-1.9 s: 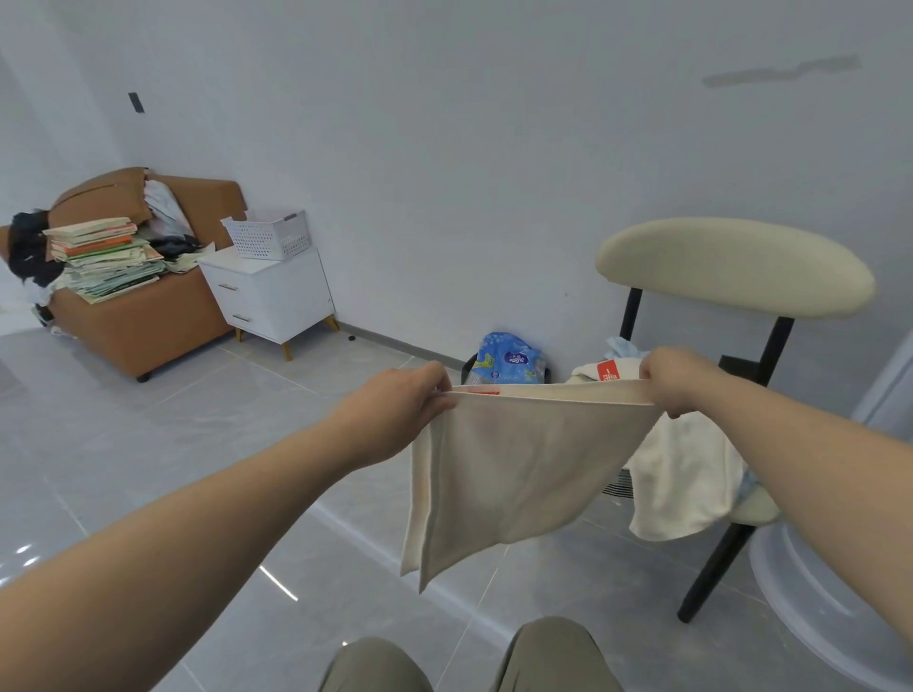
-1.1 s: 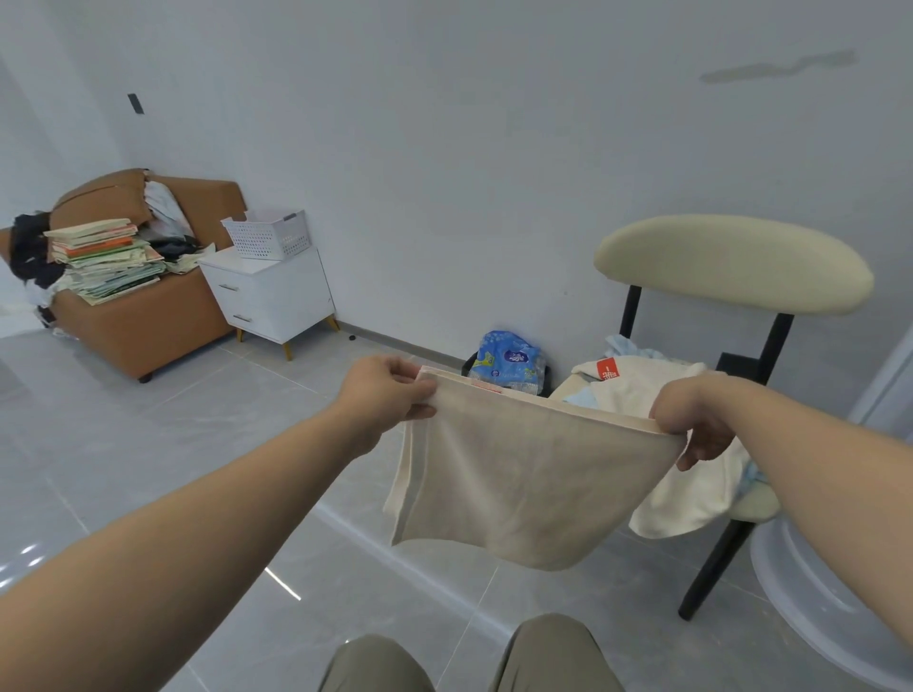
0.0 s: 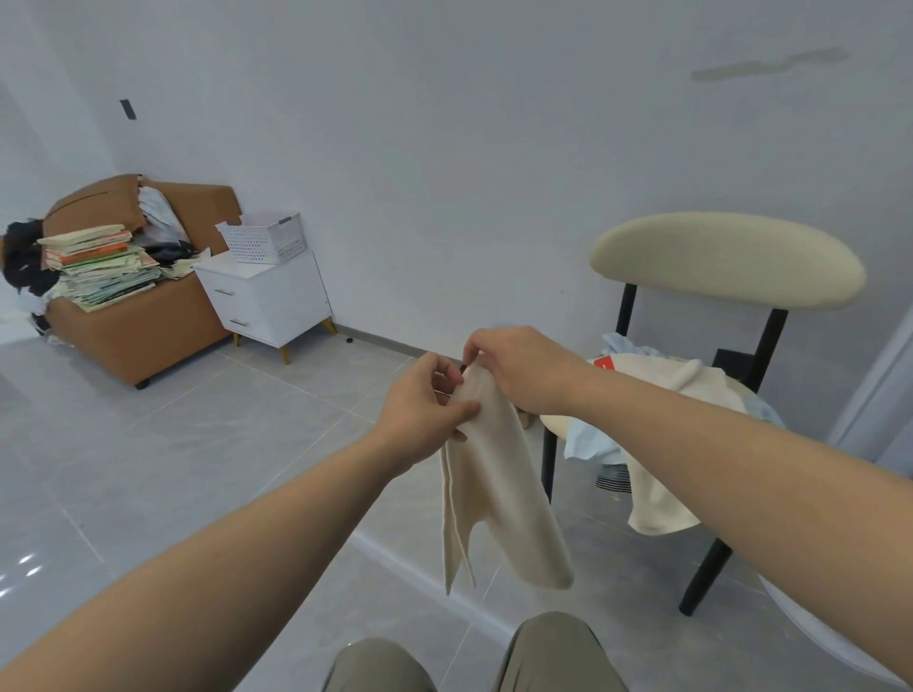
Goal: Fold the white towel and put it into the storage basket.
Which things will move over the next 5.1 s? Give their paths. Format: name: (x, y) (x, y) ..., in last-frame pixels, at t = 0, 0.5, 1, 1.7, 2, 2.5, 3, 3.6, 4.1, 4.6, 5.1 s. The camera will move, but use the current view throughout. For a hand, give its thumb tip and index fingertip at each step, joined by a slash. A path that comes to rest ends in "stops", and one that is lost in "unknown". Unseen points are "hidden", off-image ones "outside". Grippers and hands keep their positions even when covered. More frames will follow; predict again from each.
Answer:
white towel with red markings: (499, 485) (495, 447) (514, 428) (491, 452) (479, 461) (484, 504) (489, 482) (496, 474) (488, 490) (484, 463) (485, 504)
left hand: (475, 405)/(457, 386) (451, 437)/(462, 435) (402, 422)/(389, 439) (369, 394)/(372, 402) (361, 400)/(361, 405) (380, 408)/(377, 417) (398, 401)/(403, 406) (368, 421)/(381, 420) (422, 395)/(416, 406) (444, 388)/(467, 389) (460, 385)/(471, 383)
right hand: (481, 353)/(467, 361) (533, 303)/(514, 301) (610, 329)/(598, 307) (594, 353)/(603, 337) (602, 422)/(603, 417) (587, 407)/(572, 399) (590, 404)/(561, 412) (599, 407)/(595, 425) (546, 454)/(569, 434) (527, 370)/(507, 342) (498, 387)/(492, 362)

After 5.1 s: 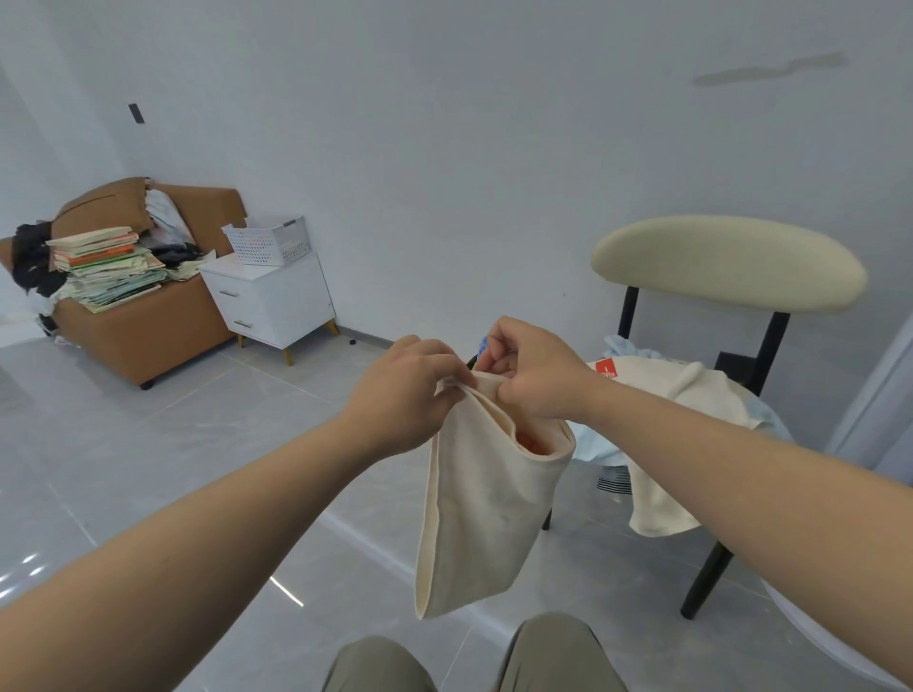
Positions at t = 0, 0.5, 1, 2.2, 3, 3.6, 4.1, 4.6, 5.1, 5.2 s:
white towel with red markings: (485, 502) (502, 484) (506, 470) (483, 400) (470, 414) (489, 414) (495, 472) (485, 545) (461, 554) (452, 556)
left hand: (461, 385)/(472, 383) (444, 397)/(456, 380) (450, 395)/(456, 392) (450, 486)/(442, 445) (338, 413)/(342, 428) (371, 426)/(377, 401) (383, 452)/(389, 433) (450, 492)/(456, 451) (497, 522)/(483, 445) (472, 529)/(478, 446)
right hand: (498, 387)/(493, 363) (563, 427)/(547, 416) (565, 406)/(544, 412) (489, 289)/(478, 285) (568, 304)/(577, 319) (591, 318)/(593, 332) (584, 401)/(601, 403) (491, 487)/(478, 470) (492, 514)/(476, 464) (481, 525)/(471, 461)

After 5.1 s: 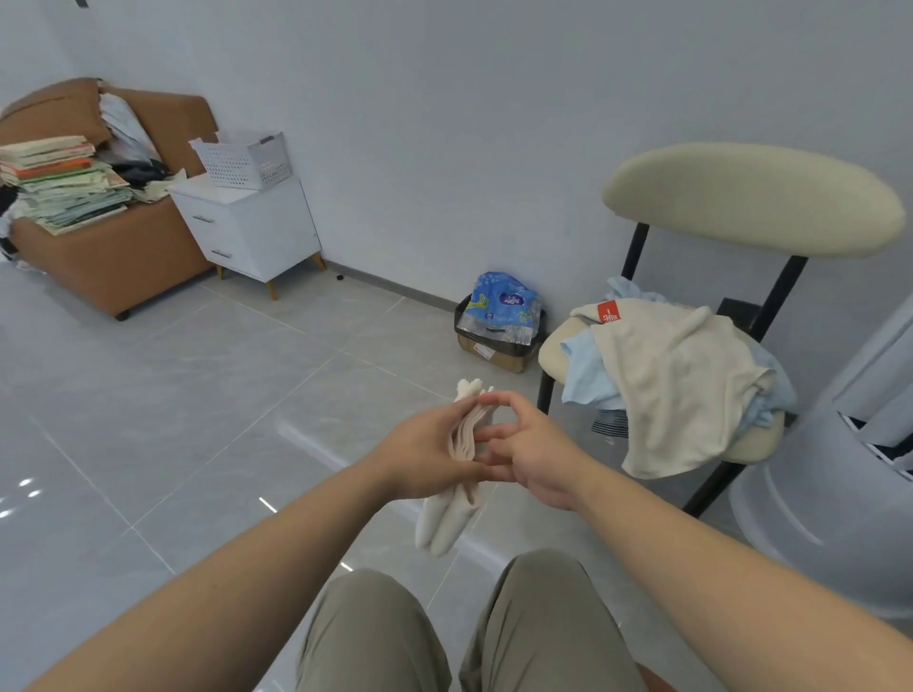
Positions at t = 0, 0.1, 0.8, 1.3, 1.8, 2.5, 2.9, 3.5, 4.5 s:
white towel with red markings: (456, 497) (446, 495) (282, 283) outside (58, 9) (70, 14) (142, 37) (210, 81) (238, 135)
left hand: (496, 466)/(483, 387) (468, 472)/(477, 387) (242, 327)/(298, 276) outside (52, 45)/(53, 54) (73, 49)/(85, 63) (139, 67)/(164, 74) (209, 113)/(229, 114) (234, 162)/(252, 157)
right hand: (491, 457)/(475, 406) (478, 467)/(469, 403) (341, 342)/(350, 326) (88, 41)/(117, 44) (139, 54)/(148, 62) (124, 46)/(133, 41) (182, 71)/(190, 73) (235, 107)/(248, 113) (257, 166)/(272, 160)

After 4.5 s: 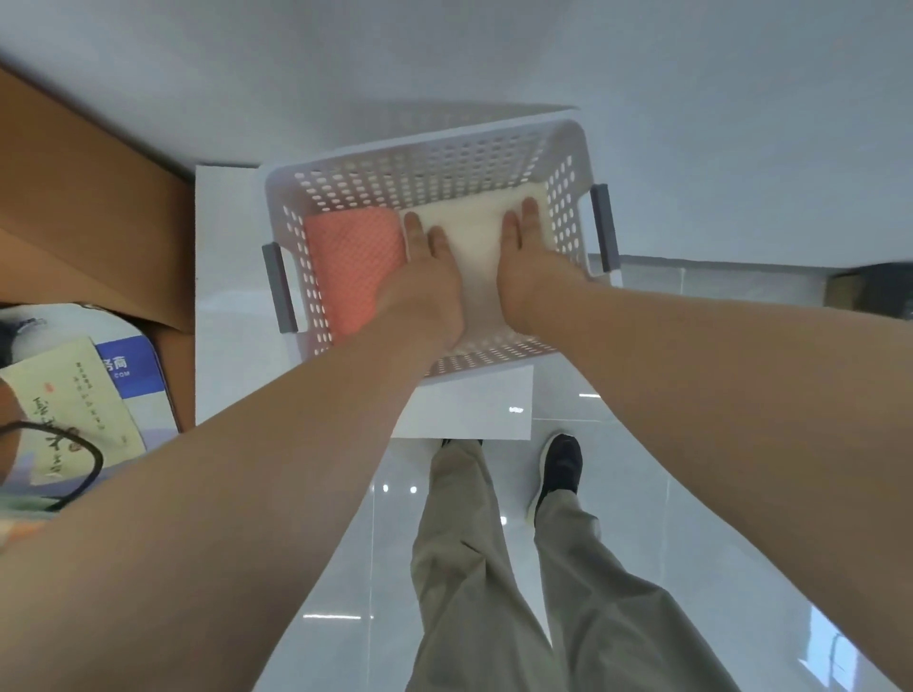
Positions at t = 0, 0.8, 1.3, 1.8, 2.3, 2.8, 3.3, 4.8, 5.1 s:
white towel with red markings: (478, 257) outside hidden hidden hidden hidden hidden hidden hidden
left hand: (427, 306)/(428, 224) outside outside outside outside outside outside outside outside
right hand: (531, 291)/(518, 212) outside outside outside outside outside outside outside outside

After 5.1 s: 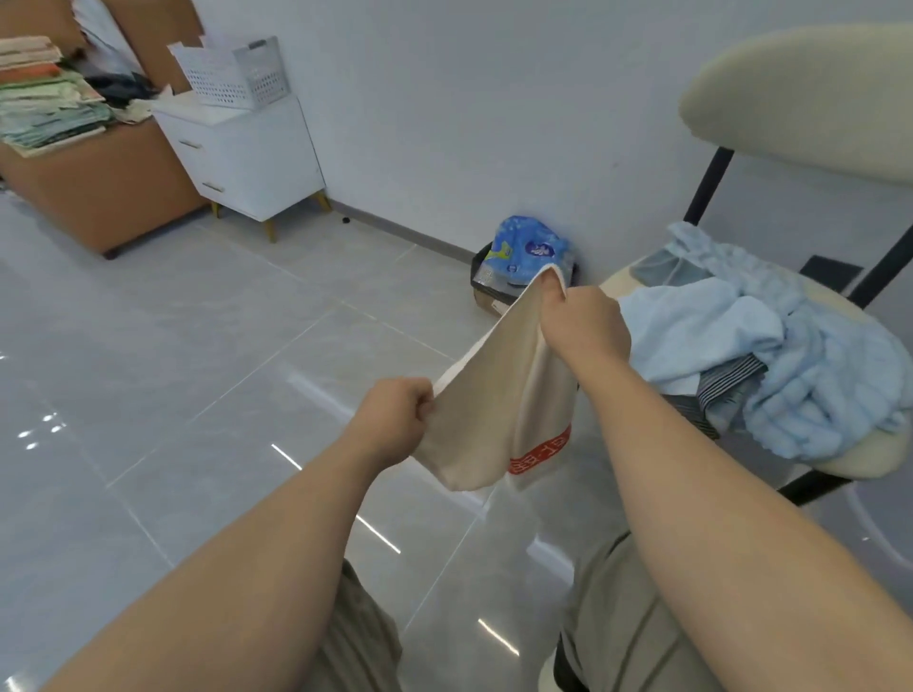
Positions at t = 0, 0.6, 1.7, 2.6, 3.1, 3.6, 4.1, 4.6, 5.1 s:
white towel with red lettering: (499, 395) (502, 388) (518, 420) (504, 425) (490, 416) (491, 434) (503, 430) (491, 432) (479, 438)
left hand: (401, 415)/(417, 416) (509, 414)/(482, 415) (441, 414)/(469, 408) (421, 411)/(398, 429) (405, 400)/(405, 402) (387, 402)/(411, 405) (424, 418)/(410, 431) (418, 384)/(404, 389) (373, 385)/(370, 392)
right hand: (555, 263)/(557, 311) (529, 284)/(507, 312) (594, 299)/(582, 318) (613, 329)/(604, 316) (620, 339)/(623, 321) (604, 344)/(616, 327) (618, 346)/(626, 335) (627, 345)/(623, 337) (602, 360)/(589, 356)

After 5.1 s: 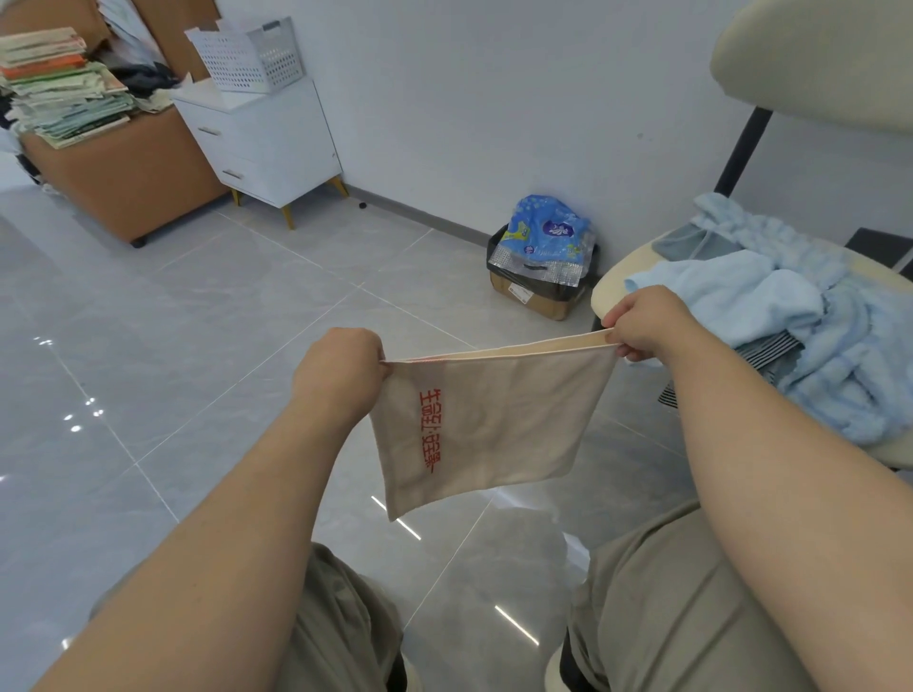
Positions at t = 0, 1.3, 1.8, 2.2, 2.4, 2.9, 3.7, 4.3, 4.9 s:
white towel with red lettering: (489, 419) (444, 453) (509, 397) (493, 398) (501, 391) (513, 390) (516, 395) (516, 401) (486, 405)
left hand: (375, 361)/(372, 368) (469, 344)/(435, 330) (483, 362)/(461, 334) (469, 375)/(481, 345) (447, 406)/(467, 406) (451, 383)/(439, 387) (408, 398)/(395, 410) (410, 395)/(409, 371) (366, 373)/(372, 380)
right hand: (619, 336)/(604, 332) (455, 352)/(452, 325) (504, 296)/(503, 293) (552, 268)/(552, 266) (569, 257)/(568, 258) (597, 272)/(588, 262) (615, 289)/(613, 291) (639, 312)/(615, 301) (594, 358)/(595, 348)

